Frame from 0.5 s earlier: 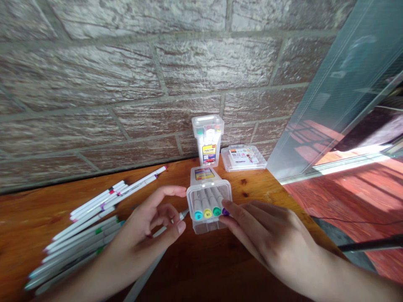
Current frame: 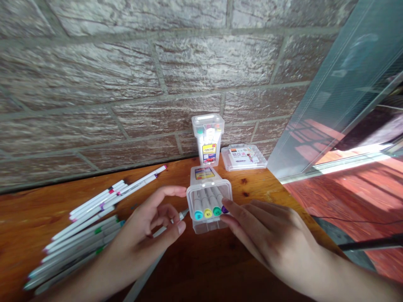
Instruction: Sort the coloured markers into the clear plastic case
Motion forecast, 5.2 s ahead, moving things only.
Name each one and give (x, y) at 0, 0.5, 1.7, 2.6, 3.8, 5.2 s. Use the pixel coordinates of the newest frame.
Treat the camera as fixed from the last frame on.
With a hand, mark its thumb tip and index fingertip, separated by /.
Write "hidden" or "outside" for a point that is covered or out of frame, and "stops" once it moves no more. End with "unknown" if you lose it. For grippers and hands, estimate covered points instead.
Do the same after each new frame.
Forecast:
white marker with purple ends: (130, 192) (130, 192) (130, 192) (129, 191) (134, 200) (115, 229)
left hand: (185, 218)/(186, 195) (168, 216)/(170, 193) (115, 220)/(116, 233) (107, 204)/(116, 199) (119, 209)/(126, 209) (85, 211)/(101, 216)
right hand: (228, 220)/(224, 207) (233, 251)/(226, 244) outside outside outside (136, 244)/(139, 231)

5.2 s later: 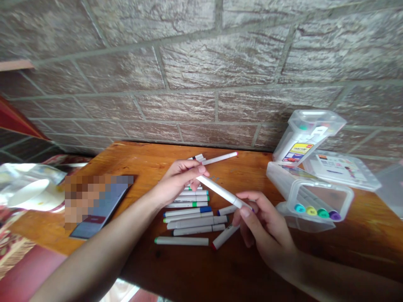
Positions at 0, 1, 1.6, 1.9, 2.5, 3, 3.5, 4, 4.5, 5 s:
white marker with purple ends: (218, 190) (226, 219) (232, 219) (224, 201) (224, 191) (216, 194) (215, 195) (216, 194) (216, 194) (215, 176)
left hand: (208, 169)/(209, 176) (216, 220)/(217, 213) (219, 203)/(204, 206) (207, 180)/(198, 189) (209, 175)/(210, 180) (200, 175)/(204, 181) (201, 175)/(205, 181) (201, 175)/(204, 181) (200, 174)/(204, 180) (198, 161)/(201, 169)
right hand: (240, 207)/(234, 199) (242, 231)/(239, 234) (246, 236)/(254, 241) (238, 252)/(238, 248) outside outside outside outside outside (235, 299)/outside

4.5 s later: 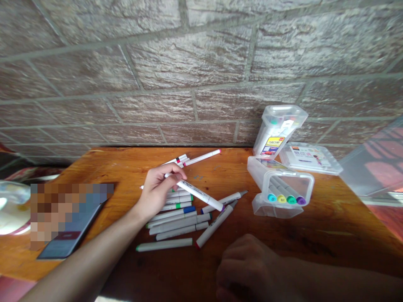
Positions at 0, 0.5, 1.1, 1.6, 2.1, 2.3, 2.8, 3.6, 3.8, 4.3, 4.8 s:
white marker with purple ends: (196, 193) (194, 174) (190, 171) (201, 174) (208, 209) (209, 211) (211, 214) (210, 213) (213, 210) (212, 202) (214, 202)
left hand: (181, 174)/(185, 180) (176, 161)/(180, 169) (169, 160)/(173, 162) (180, 167)/(187, 168) (188, 184)/(191, 189) (193, 190)/(196, 196) (198, 198)/(199, 204) (191, 194)/(192, 201) (193, 189)/(197, 197) (187, 183)/(200, 188) (194, 189)/(203, 189)
right hand: (217, 297)/(228, 301) (217, 293)/(228, 301) (217, 288)/(230, 299) (216, 285)/(235, 295) (229, 246)/(220, 242) (228, 226)/(225, 244) (224, 224)/(227, 244) (230, 228)/(235, 244) (231, 225)/(237, 245) (237, 210)/(228, 224) (239, 204)/(228, 214)

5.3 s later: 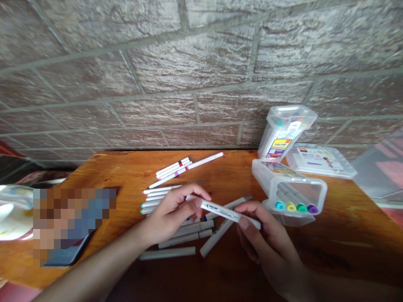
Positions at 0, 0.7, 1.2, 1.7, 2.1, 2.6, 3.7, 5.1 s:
left hand: (206, 198)/(210, 204) (205, 202)/(208, 208) (205, 207)/(208, 211) (204, 205)/(208, 209) (209, 212)/(207, 207) (204, 206)/(209, 205) (207, 204)/(207, 209) (205, 208)/(206, 208)
right hand: (240, 216)/(232, 220) (244, 219)/(238, 222) (250, 213)/(241, 221) (250, 215)/(241, 218) (246, 217)/(241, 220) stops

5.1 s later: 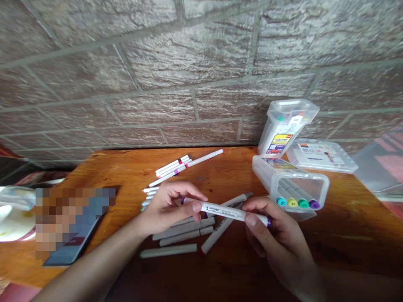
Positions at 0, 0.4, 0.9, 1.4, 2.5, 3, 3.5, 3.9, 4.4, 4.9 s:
white marker with purple ends: (225, 211) (224, 207) (222, 204) (222, 204) (221, 204) (222, 204) (223, 206) (223, 211) stops
left hand: (205, 205)/(207, 205) (198, 199)/(207, 197) (194, 193)/(206, 192) (189, 189)/(205, 190) (186, 187)/(203, 188) (196, 195)/(206, 189) (204, 198)/(208, 195) (206, 205)/(205, 205) stops
right hand: (246, 212)/(241, 218) (251, 206)/(241, 209) (256, 205)/(243, 207) (262, 207)/(245, 208) (259, 205)/(243, 209) (259, 206)/(243, 209) (243, 212)/(234, 212) (238, 212)/(235, 216) stops

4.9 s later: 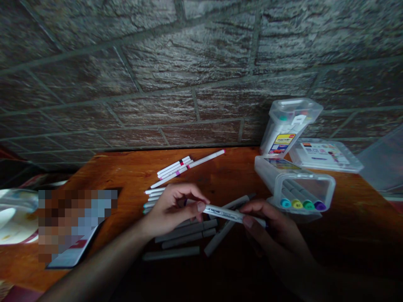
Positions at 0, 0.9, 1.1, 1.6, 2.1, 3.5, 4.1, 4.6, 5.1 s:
left hand: (209, 205)/(206, 207) (202, 198)/(209, 199) (198, 193)/(208, 194) (195, 187)/(209, 192) (193, 186)/(209, 193) (208, 206)/(210, 205) (198, 194)/(211, 194) (199, 193)/(211, 193) (207, 210)/(212, 201)
right hand: (241, 215)/(238, 220) (248, 208)/(238, 212) (251, 208)/(240, 212) (259, 207)/(245, 212) (258, 209)/(245, 212) (240, 217)/(238, 221) (250, 210)/(237, 212) (254, 210)/(238, 207) (240, 213)/(237, 216)

